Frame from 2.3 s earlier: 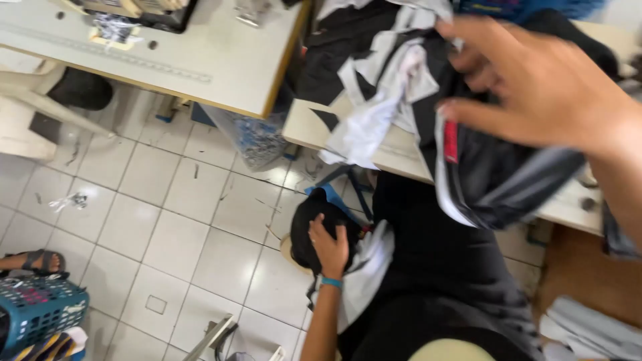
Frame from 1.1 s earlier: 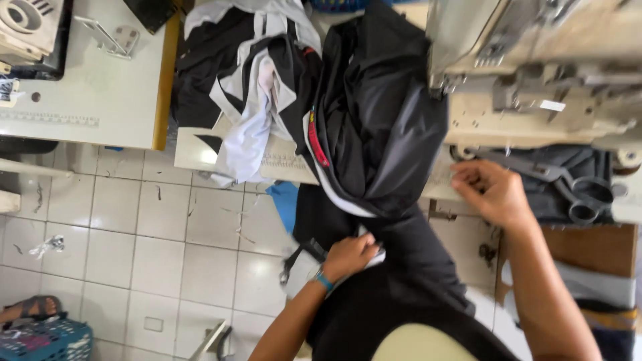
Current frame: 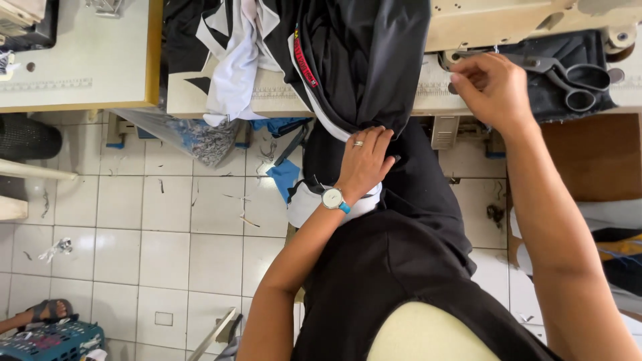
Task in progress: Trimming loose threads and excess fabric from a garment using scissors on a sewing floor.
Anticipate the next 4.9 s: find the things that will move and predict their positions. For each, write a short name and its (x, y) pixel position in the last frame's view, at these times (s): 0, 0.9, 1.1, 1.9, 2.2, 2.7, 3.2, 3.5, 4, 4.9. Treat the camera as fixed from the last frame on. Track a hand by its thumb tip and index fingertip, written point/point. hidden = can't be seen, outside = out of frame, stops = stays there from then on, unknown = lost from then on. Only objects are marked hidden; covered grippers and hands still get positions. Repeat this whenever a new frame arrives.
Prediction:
large metal scissors: (550, 68) (464, 119) (431, 122) (450, 131) (479, 146) (469, 151) (570, 69) (554, 64) stops
black and white jersey with red label: (336, 60) (327, 56) (330, 59) (338, 71) (340, 85) (345, 89) (335, 52) (342, 25) (357, 32) (352, 28)
left hand: (390, 154)/(390, 132) (307, 135)/(350, 136) (301, 135)/(354, 134) (353, 155)/(354, 151) (361, 160)/(373, 155) (370, 165)/(380, 158) (321, 149)/(317, 147) (395, 164)/(393, 165) (398, 46)/(404, 17) outside
right hand: (456, 77)/(454, 70) (412, 137)/(414, 111) (378, 141)/(382, 126) (405, 127)/(405, 120) (398, 145)/(413, 133) (394, 152)/(398, 147) (505, 68)/(489, 57) (416, 121)/(402, 107) (421, 137)/(404, 149) (404, 93)/(401, 99)

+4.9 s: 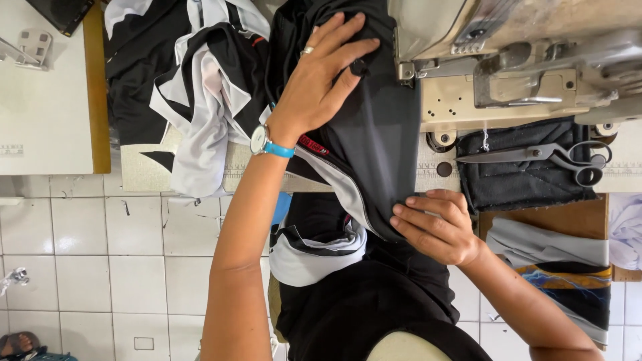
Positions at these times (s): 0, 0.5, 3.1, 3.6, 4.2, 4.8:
large metal scissors: (542, 153) (542, 153) (542, 153) (542, 153) (540, 188) (462, 157)
black and white jersey with red label: (336, 120) (325, 106) (290, 84) (307, 121) (299, 119) (317, 131)
left hand: (358, 71)/(375, 44) (368, 56)/(363, 34) outside (313, 96)/(305, 77) (381, 113)/(385, 116) (375, 103)/(381, 106)
right hand: (397, 214)/(394, 222) (402, 169)/(397, 178) unknown

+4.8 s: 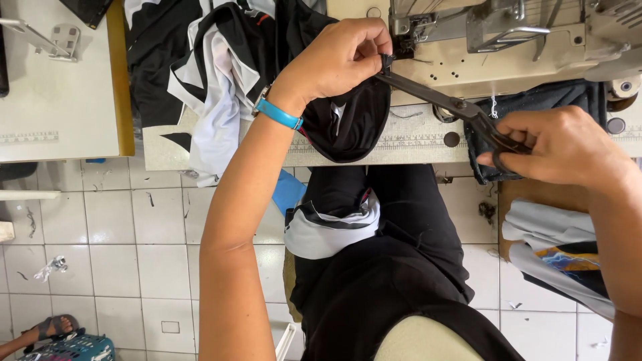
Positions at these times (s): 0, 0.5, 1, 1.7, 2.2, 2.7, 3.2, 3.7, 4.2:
large metal scissors: (466, 110) (468, 130) (490, 167) (416, 162) (542, 141) (538, 116) stops
black and white jersey with red label: (321, 90) (307, 75) (298, 79) (302, 77) (330, 145) (316, 136) (326, 168) (425, 223) (399, 253)
left hand: (377, 59)/(382, 62) (375, 66)/(381, 60) (351, 78)/(387, 48) (349, 100)/(367, 97) (378, 280)/(391, 293) (327, 176)/(329, 165) (428, 260)/(434, 247) (281, 181)/(299, 169) (234, 258)/(219, 263)
right hand: (486, 162)/(513, 153) (515, 176)/(507, 158) (509, 211)/(507, 197) (436, 187)/(437, 198) (570, 167)/(566, 151) (536, 145)/(536, 134) (404, 233)/(392, 185) (573, 260)/(553, 244) (608, 276)/(604, 267)

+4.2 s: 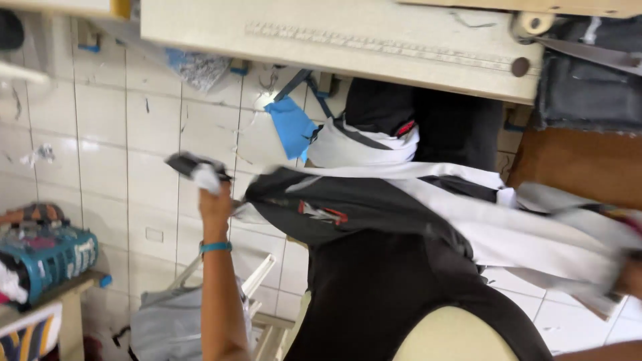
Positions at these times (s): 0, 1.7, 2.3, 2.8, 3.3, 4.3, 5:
black and white jersey with red label: (401, 206) (396, 186) (468, 138) (551, 178) hidden hidden hidden
black and white jersey with orange print: outside outside hidden hidden hidden (253, 11) (299, 50)
left hand: (226, 176)/(210, 179) outside (495, 194)/(547, 135) (521, 177)/(535, 124) unknown
right hand: (606, 270)/(604, 262) (448, 194)/(463, 132) (499, 200)/(497, 178) unknown

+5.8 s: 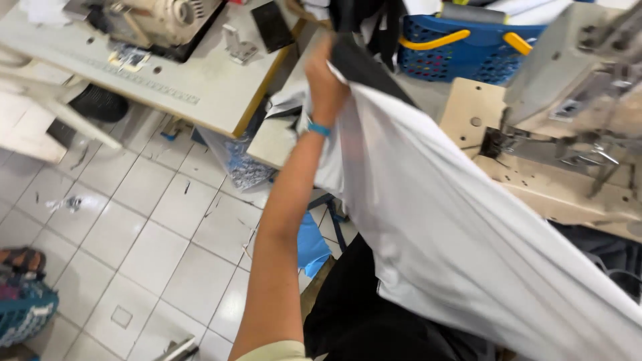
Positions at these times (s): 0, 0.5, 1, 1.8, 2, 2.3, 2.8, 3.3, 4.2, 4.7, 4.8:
black and white jersey with orange print: (441, 206) (413, 173) (414, 160) (415, 156) (406, 154) (413, 155) (399, 154) (395, 166) (395, 160) (395, 171) (395, 169)
left hand: (345, 54)/(345, 54) (401, 66)/(418, 33) (439, 226)/(443, 225) (421, 151)/(425, 160) (383, 106)/(391, 126) (385, 147)/(382, 135) (393, 124)/(403, 128) (388, 170)/(417, 155) (449, 134)/(450, 132) (475, 116)/(470, 117) (476, 112)/(468, 116)

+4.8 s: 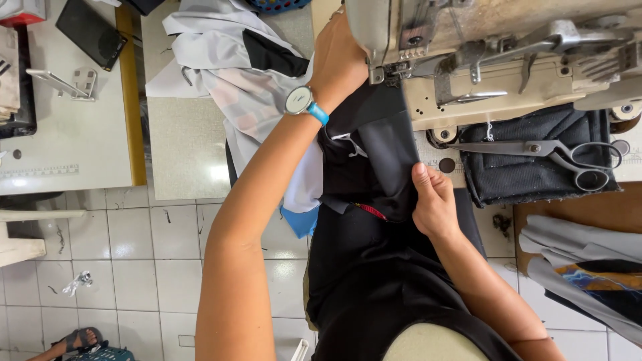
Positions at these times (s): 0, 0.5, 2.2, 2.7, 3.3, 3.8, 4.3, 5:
black and white jersey with orange print: (316, 140) (315, 129) (309, 124) (303, 136) (257, 165) (281, 164) (305, 124) (313, 112)
left hand: (369, 27)/(362, 36) outside unknown
right hand: (420, 165)/(406, 182) (409, 155)/(397, 167) (391, 158)/(382, 173) (353, 214)/(347, 209) (321, 198)/(315, 178) (335, 232)/(325, 221) (405, 262)/(383, 250) (402, 185)/(389, 189)

